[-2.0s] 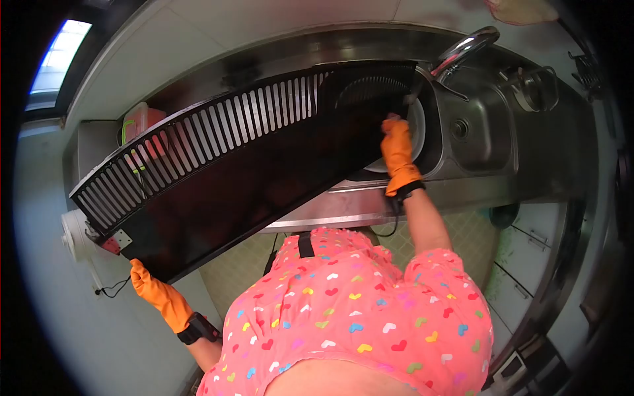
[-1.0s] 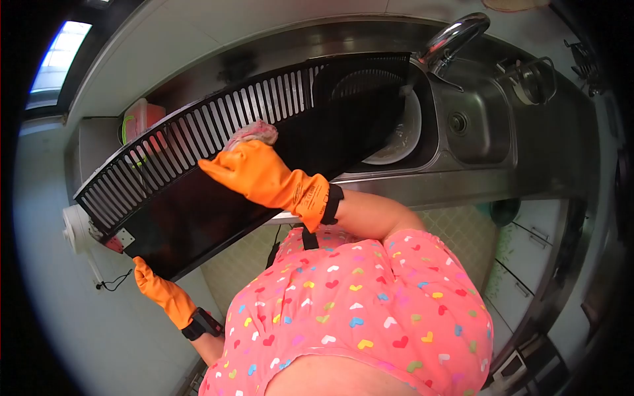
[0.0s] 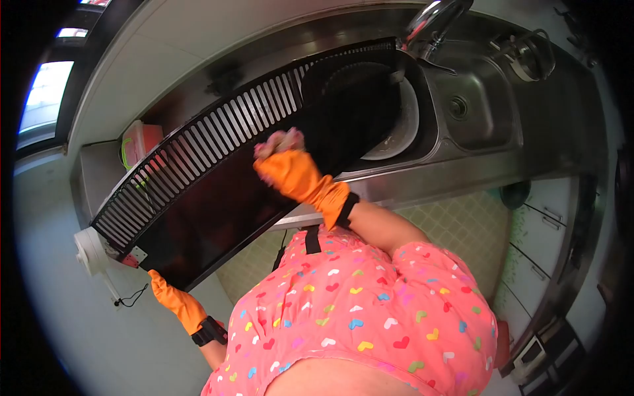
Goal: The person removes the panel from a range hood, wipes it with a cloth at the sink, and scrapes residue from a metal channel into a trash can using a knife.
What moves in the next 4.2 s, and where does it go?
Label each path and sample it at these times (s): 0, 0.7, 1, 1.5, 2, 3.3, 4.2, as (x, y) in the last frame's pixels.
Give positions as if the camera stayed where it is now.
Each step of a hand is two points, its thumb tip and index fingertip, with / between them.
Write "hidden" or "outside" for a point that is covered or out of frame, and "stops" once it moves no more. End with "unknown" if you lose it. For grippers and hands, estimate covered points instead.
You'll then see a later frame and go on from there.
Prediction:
black slotted range hood panel: (260, 156) (262, 152) (265, 143) (270, 144) (280, 135) (265, 137) (263, 139)
pink and white cloth: (279, 143) (278, 143) (275, 146) (422, 92) (290, 150) (365, 26) (371, 56)
left hand: (151, 272)/(160, 272) (153, 274)/(158, 265) (153, 272)/(166, 270) (154, 270)/(167, 267) (156, 268)/(171, 264) (155, 276)/(167, 271) (151, 274)/(160, 266)
right hand: (266, 175)/(262, 167) (257, 183)/(242, 171) (279, 183)/(265, 177) (395, 99)/(394, 89) (280, 184)/(266, 169) (373, 54)/(354, 46) (352, 59)/(353, 52)

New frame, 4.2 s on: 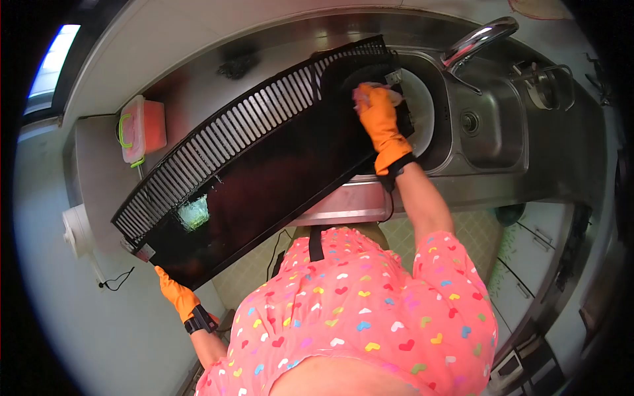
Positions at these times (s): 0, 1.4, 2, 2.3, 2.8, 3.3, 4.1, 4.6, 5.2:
black slotted range hood panel: (269, 153) (259, 165) (268, 167) (273, 174) (258, 186) (243, 199) (228, 232) (231, 233) (233, 221)
pink and white cloth: (376, 93) (402, 119) (377, 122) (383, 108) (375, 106) (385, 128) (155, 250) (188, 250) (265, 221)
left hand: (158, 269)/(165, 262) (164, 267)/(177, 275) (175, 276)/(187, 279) (182, 279)/(193, 284) (165, 278)/(177, 284) (158, 271)/(171, 275) (165, 248)/(176, 253) (160, 252)/(179, 248) (171, 239)/(182, 247)
right hand: (360, 93)/(361, 86) (397, 118)/(398, 114) (386, 125)/(385, 115) (394, 93)/(392, 85) (394, 99)/(389, 89) (385, 125)/(386, 121) (153, 244)/(145, 244) (194, 249)/(186, 249) (275, 217)/(256, 215)

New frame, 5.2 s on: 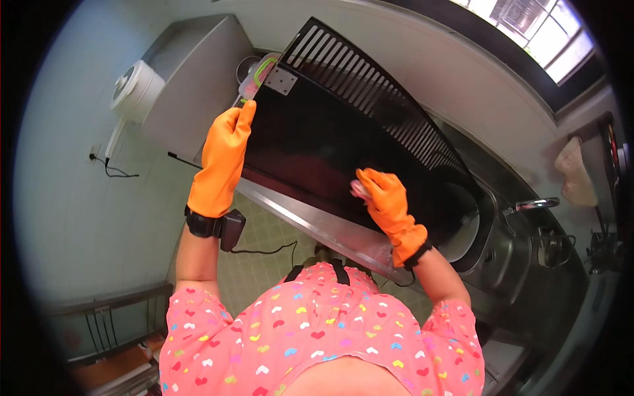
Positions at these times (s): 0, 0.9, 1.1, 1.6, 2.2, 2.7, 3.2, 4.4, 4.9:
black slotted range hood panel: (357, 150) (372, 152) (374, 152) (383, 162) (382, 161) (384, 173) (377, 171) (388, 168) (385, 168)
pink and white cloth: (360, 189) (426, 176) (442, 199) (343, 66) (389, 82) (466, 208) hidden (447, 117) (468, 176)
left hand: (252, 104)/(244, 131) (257, 108)/(255, 125) (258, 108)/(256, 124) (261, 112)/(257, 127) (256, 112)/(252, 126) (246, 113)/(246, 122) (240, 110)/(238, 128) (251, 119)/(249, 134) (248, 120)/(247, 136)
right hand: (370, 194)/(361, 174) (429, 178)/(436, 171) (440, 199)/(443, 198) (342, 67)/(349, 66) (393, 79)/(395, 72) (467, 206)/(470, 202) (454, 242)/(457, 243) (448, 123)/(447, 112) (463, 183)/(469, 173)

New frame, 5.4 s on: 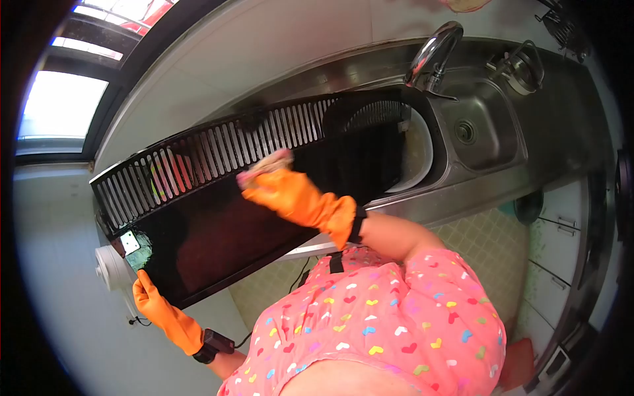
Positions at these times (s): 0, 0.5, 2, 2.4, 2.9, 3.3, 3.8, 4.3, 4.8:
black slotted range hood panel: (253, 188) (259, 186) (261, 189) (262, 185) (255, 189) (229, 192) (251, 231) (252, 246) (250, 264)
pink and white cloth: (266, 167) (331, 153) (329, 146) (410, 137) hidden hidden hidden hidden hidden
left hand: (140, 273)/(147, 276) (141, 271)/(147, 274) (142, 271)/(147, 272) (142, 271)/(148, 273) (137, 273)/(147, 276) (134, 285)/(144, 289) (143, 320)/(138, 310) (167, 298)/(162, 289) (185, 292)/(173, 288)
right hand: (262, 197)/(252, 192) (324, 173)/(316, 170) (323, 168)/(318, 162) (407, 139)/(406, 134) (348, 105)/(351, 80) (285, 101)/(298, 103) (278, 202)/(313, 181) (278, 231)/(299, 219) (255, 252)/(286, 248)

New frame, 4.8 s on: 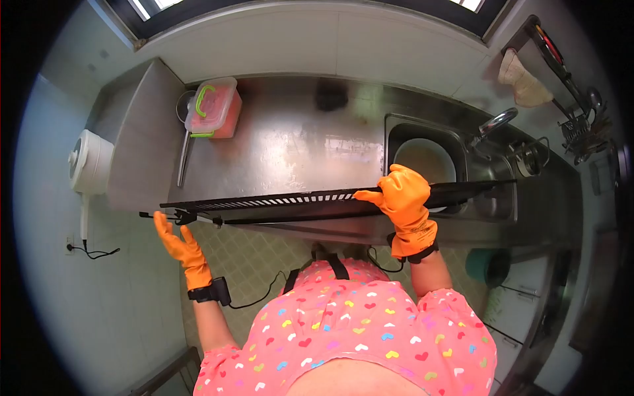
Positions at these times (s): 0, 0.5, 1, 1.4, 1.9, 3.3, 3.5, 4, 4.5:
black slotted range hood panel: (332, 203) (345, 221) (343, 226) (338, 204) (332, 183) (327, 186) (321, 193) (325, 186) (328, 180)
pink and white cloth: hidden (423, 190) (423, 190) hidden hidden hidden (437, 169) (408, 154) (399, 151)
left hand: (185, 220)/(166, 211) (263, 231)/(267, 216) (252, 252)/(262, 234) (254, 251)/(264, 230) (282, 231)/(291, 215) (230, 236)/(217, 236) (199, 239)/(203, 236) (216, 217)/(218, 237) (209, 228)/(217, 239)
right hand: (353, 189)/(390, 195) (355, 221)/(369, 213) (387, 238)/(392, 224) (365, 232)/(360, 218) (364, 206)/(357, 190) (423, 178)/(419, 179) (442, 169)/(439, 165) (420, 162)/(419, 151) (398, 169)/(397, 152)

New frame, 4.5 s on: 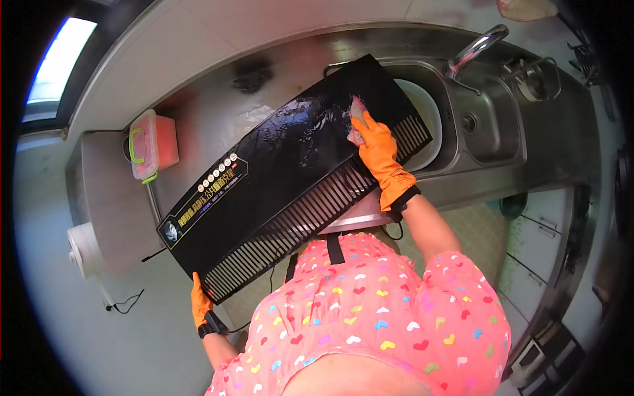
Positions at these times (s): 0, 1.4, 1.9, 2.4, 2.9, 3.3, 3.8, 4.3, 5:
black slotted range hood panel: (292, 168) (292, 181) (297, 188) (286, 191) (288, 181) (285, 181) (273, 194) (263, 202) (253, 207)
pink and white cloth: (357, 119) (286, 139) (294, 153) (298, 163) (326, 190) (409, 161) (398, 163) (393, 167) (405, 136)
left hand: (193, 275)/(205, 280) (196, 277)/(208, 277) (207, 278)/(218, 273) (210, 276)/(214, 280) (193, 267)/(197, 263) (188, 269)/(192, 264) (175, 287)/(181, 276) (195, 281)/(187, 268) (193, 322)/(176, 308)
right hand: (362, 142)/(354, 121) (296, 157)/(285, 129) (300, 172)/(294, 156) (296, 184)/(295, 172) (333, 205)/(339, 192) (405, 177)/(421, 171) (399, 171)/(400, 167) (391, 179)/(399, 174) (406, 150)/(405, 138)

